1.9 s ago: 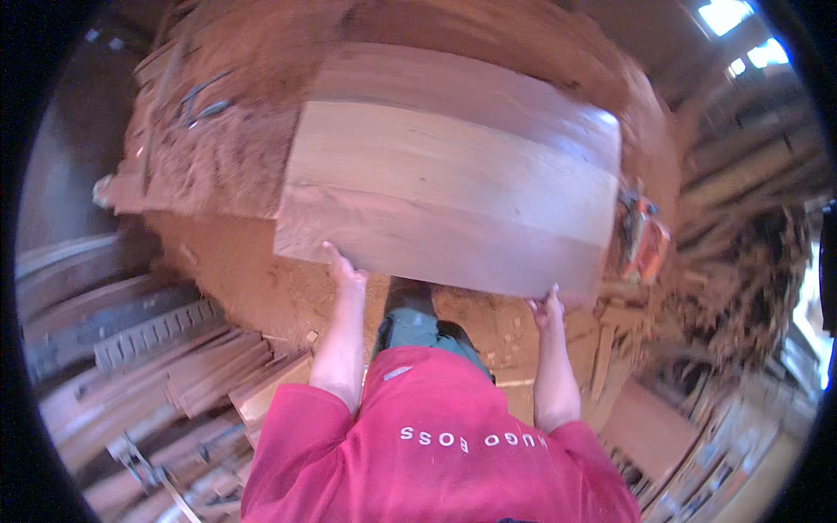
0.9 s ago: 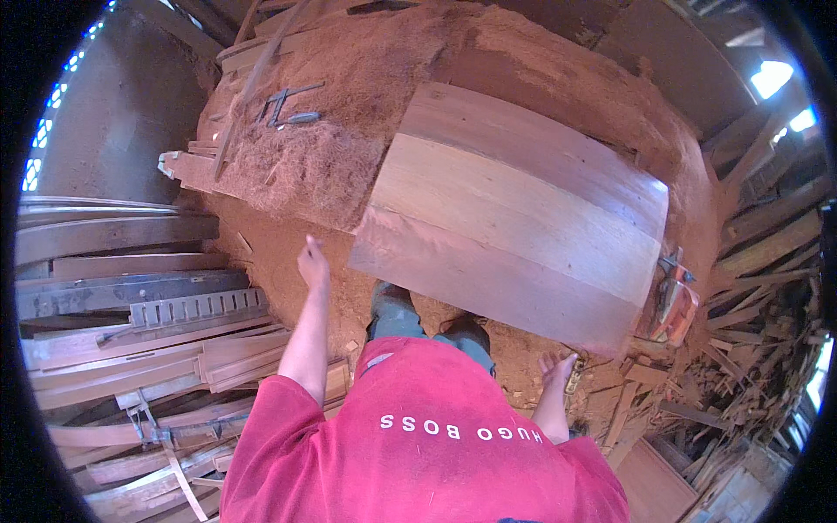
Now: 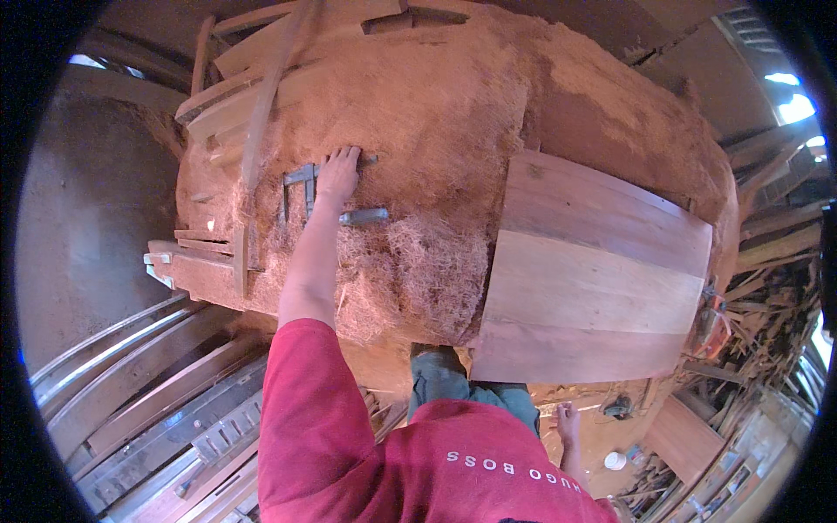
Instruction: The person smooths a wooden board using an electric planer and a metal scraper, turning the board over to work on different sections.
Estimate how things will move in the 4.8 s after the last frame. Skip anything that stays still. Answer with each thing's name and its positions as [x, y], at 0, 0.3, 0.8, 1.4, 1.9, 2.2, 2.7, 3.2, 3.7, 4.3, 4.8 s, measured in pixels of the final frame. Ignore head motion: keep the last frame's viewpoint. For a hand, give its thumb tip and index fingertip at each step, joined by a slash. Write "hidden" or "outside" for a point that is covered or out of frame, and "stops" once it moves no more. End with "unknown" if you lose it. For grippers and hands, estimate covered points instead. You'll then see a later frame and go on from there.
metal F-clamp with blue handle: [316, 191] [312, 203] [302, 172] [488, 232] [524, 232] [533, 233] [539, 238] [534, 237] [524, 233] stops
left hand: [351, 168]/[355, 151] [357, 174]/[362, 155] [259, 136]/[272, 131] [453, 203]/[463, 203] [501, 211]/[505, 210] [508, 211]/[514, 209] [508, 210]/[514, 210] [501, 210]/[505, 208] [495, 212]/[486, 214] [497, 202]/[475, 210] [498, 202]/[477, 209]
right hand: [558, 407]/[560, 405] [553, 382]/[554, 380] [499, 277]/[507, 262] [514, 214]/[520, 210] [547, 229]/[553, 227] [551, 239]/[562, 237] [557, 242]/[568, 240] [542, 241]/[555, 241] [529, 240]/[546, 233] [542, 248]/[554, 230] [537, 241]/[548, 229]

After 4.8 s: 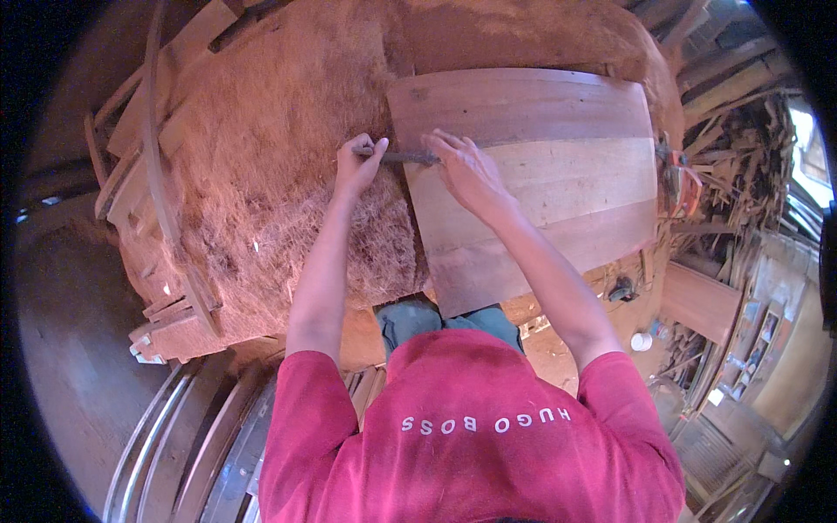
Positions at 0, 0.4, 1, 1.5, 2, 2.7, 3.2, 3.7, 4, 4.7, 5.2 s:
metal F-clamp with blue handle: [403, 157] [422, 159] [417, 156] [401, 157] [424, 162] [418, 169] [409, 157] [416, 158] stops
left hand: [385, 140]/[367, 156] [408, 181]/[384, 172] [422, 129]/[415, 139] [400, 108]/[398, 123] [429, 115]/[423, 129] [439, 124]/[430, 142] [426, 121]/[413, 124] [522, 292]/[535, 263] [535, 289]/[543, 254] [523, 295]/[513, 260] [606, 311]/[594, 308]
right hand: [429, 159]/[435, 142] [423, 159]/[442, 148] [537, 283]/[544, 276] [566, 357]/[568, 355] [551, 354]/[553, 350] [514, 362]/[517, 356] [534, 370]/[536, 367] [556, 373]/[556, 373] [564, 369]/[562, 369] [667, 275]/[666, 272] [679, 184]/[673, 171]

